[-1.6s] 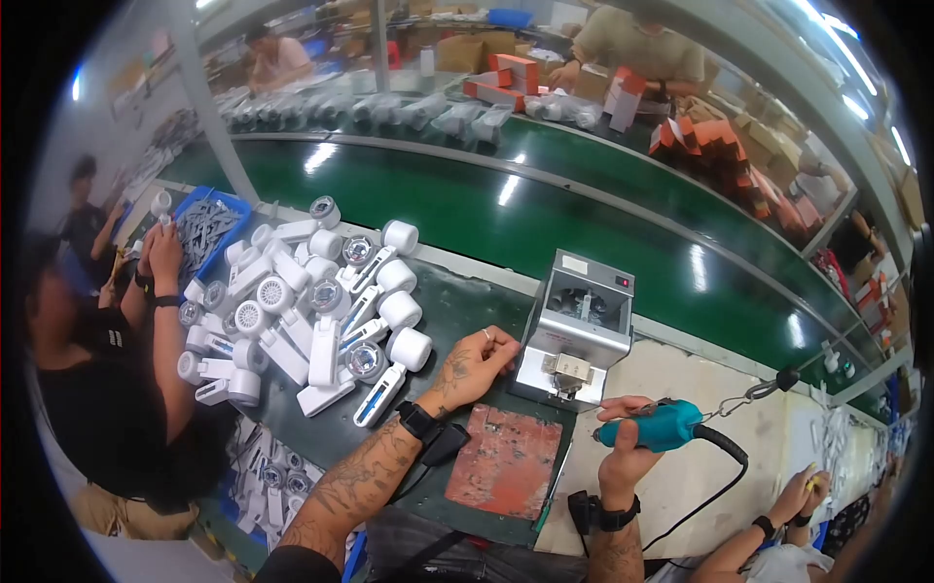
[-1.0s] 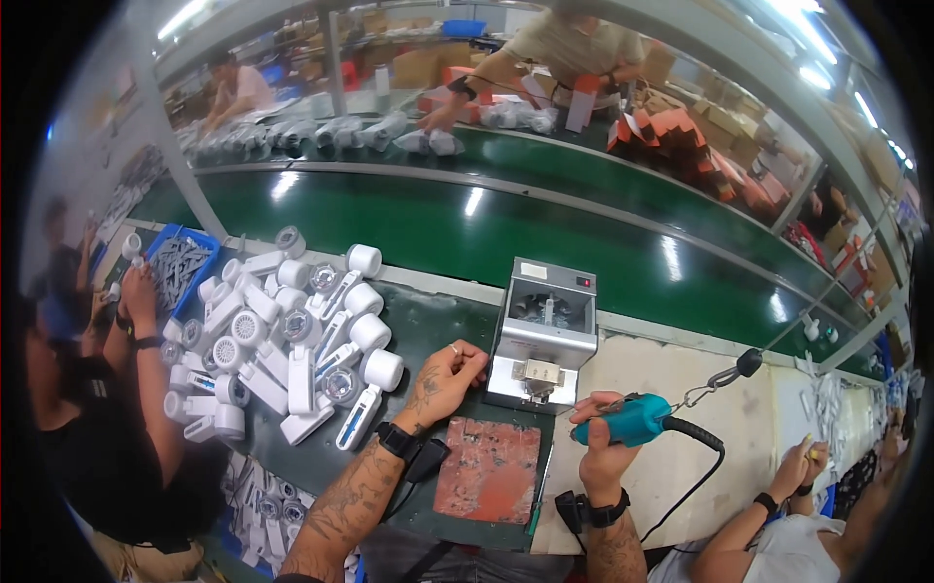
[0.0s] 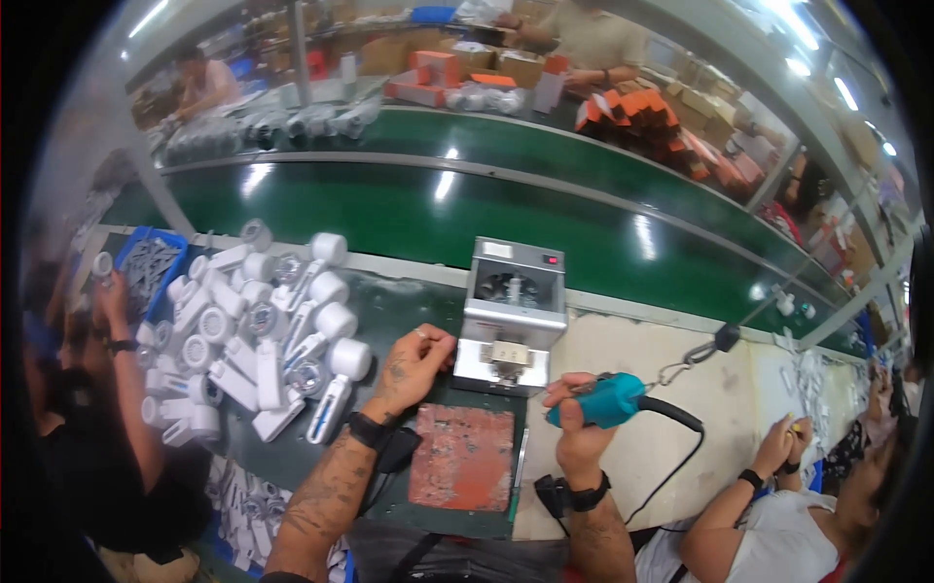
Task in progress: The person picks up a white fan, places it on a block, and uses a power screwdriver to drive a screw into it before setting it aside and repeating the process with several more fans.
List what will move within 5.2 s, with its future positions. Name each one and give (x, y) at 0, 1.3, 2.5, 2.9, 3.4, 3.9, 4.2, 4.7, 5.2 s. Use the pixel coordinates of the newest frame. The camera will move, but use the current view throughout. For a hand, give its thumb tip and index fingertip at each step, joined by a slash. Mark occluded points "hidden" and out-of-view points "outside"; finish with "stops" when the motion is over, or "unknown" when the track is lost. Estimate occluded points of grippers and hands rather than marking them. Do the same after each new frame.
right hand: (565, 402)/(569, 378) (544, 404)/(556, 383) (549, 404)/(558, 382) (548, 404)/(561, 382) (548, 405)/(559, 383) (556, 404)/(562, 381) (544, 404)/(553, 383) stops

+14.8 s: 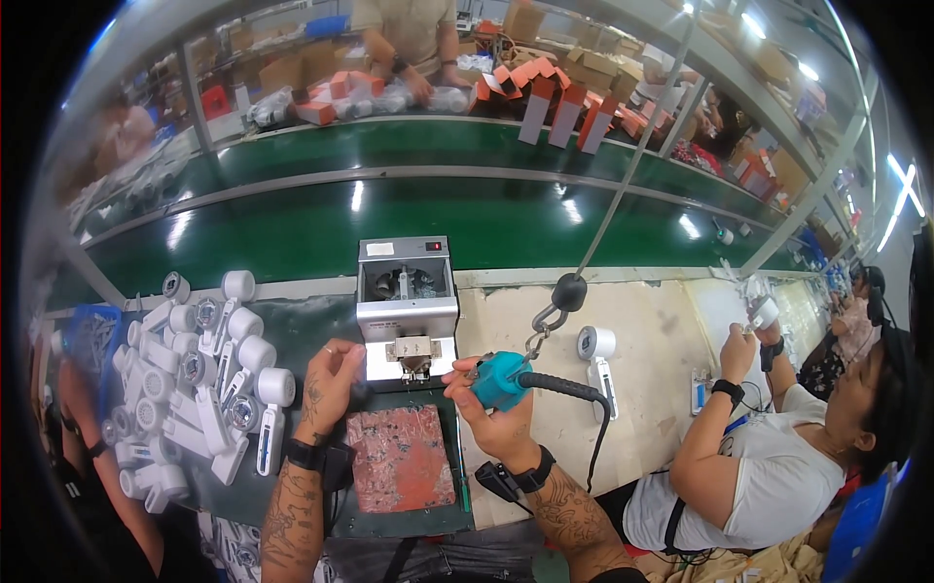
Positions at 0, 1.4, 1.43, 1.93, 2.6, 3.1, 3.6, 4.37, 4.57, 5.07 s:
right hand: (453, 392)/(460, 366) (460, 395)/(470, 351) (460, 395)/(468, 352) (454, 397)/(463, 359) (463, 386)/(476, 343) (457, 397)/(482, 342) (451, 405)/(467, 357) (453, 402)/(473, 348) stops

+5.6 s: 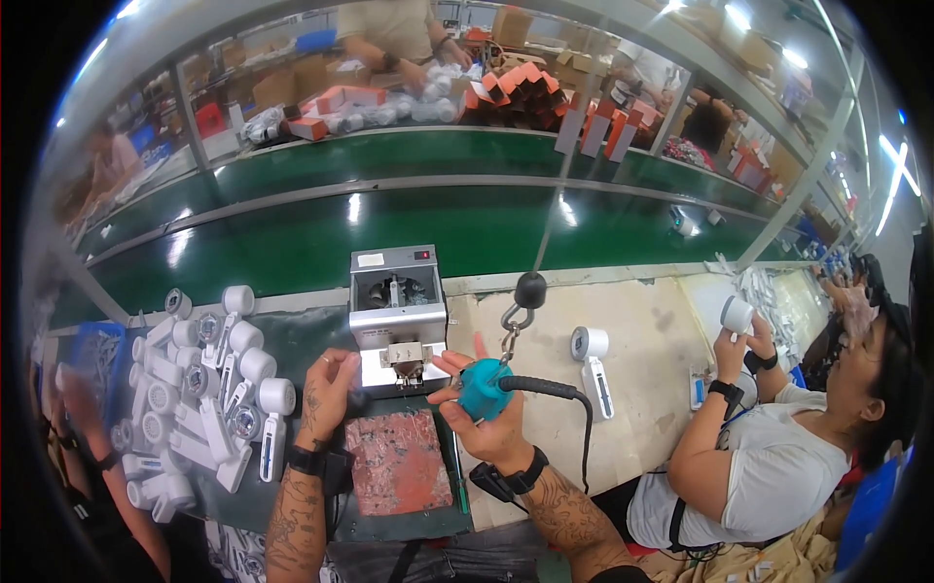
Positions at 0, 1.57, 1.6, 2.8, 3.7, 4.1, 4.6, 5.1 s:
teal power screwdriver: (485, 389) (595, 478) (600, 481) (563, 436) (431, 311) (458, 355) (456, 381) (453, 377)
white handheld fan: (594, 364) (594, 364) (591, 367) (439, 454) (424, 444) stops
left hand: (353, 357)/(357, 365) (590, 392)/(564, 382) (594, 389)/(567, 380) (440, 467)/(433, 442) (435, 458)/(426, 423) (435, 458)/(424, 422) stops
right hand: (440, 407)/(461, 351) (553, 494)/(563, 462) (556, 498)/(566, 465) (565, 452)/(520, 406) (401, 314)/(404, 314) (424, 353)/(422, 349) (428, 394)/(429, 381) (424, 380)/(427, 381)

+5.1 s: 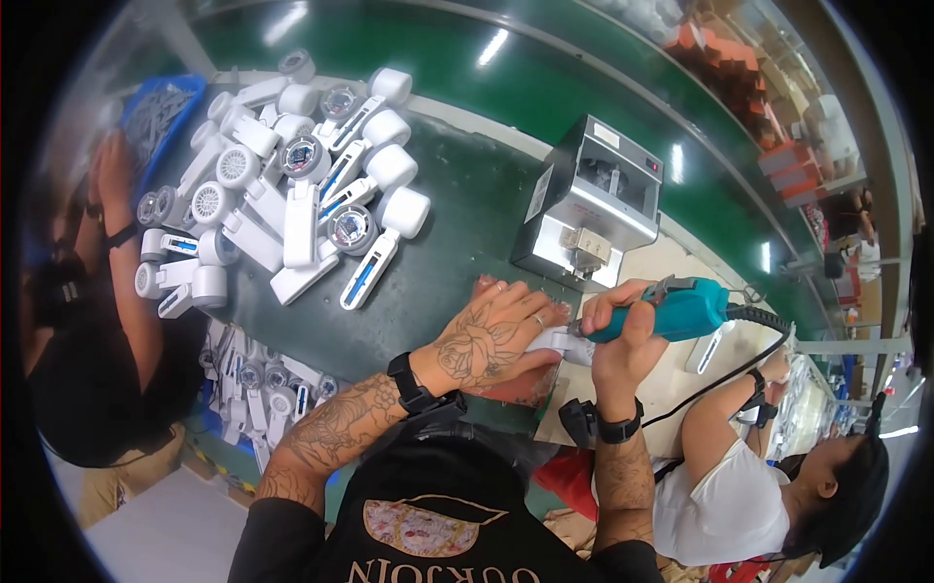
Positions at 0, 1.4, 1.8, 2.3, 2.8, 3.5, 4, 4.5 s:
teal power screwdriver: (664, 313) (666, 361) (665, 347) (670, 443) (668, 459) (676, 472) (683, 412) (665, 425)
white handheld fan: (558, 343) (559, 343) (549, 339) (237, 180) hidden hidden hidden hidden
white handheld fan: (711, 347) (711, 347) (711, 347) (711, 347) (711, 347) (707, 339) (592, 369) (572, 374)
left hand: (552, 358)/(561, 313) (547, 354)/(562, 320) (547, 353)/(560, 321) (243, 203)/(236, 184) (629, 325)/(627, 314) (698, 343)/(693, 324) (572, 372)/(580, 348) (560, 379)/(568, 355)
right hand: (648, 305)/(622, 295) (648, 363)/(622, 334) (650, 347)/(624, 331) (681, 463)/(645, 408) (646, 479)/(632, 426) (651, 483)/(652, 441) (669, 424)/(650, 381) (647, 435)/(630, 381)

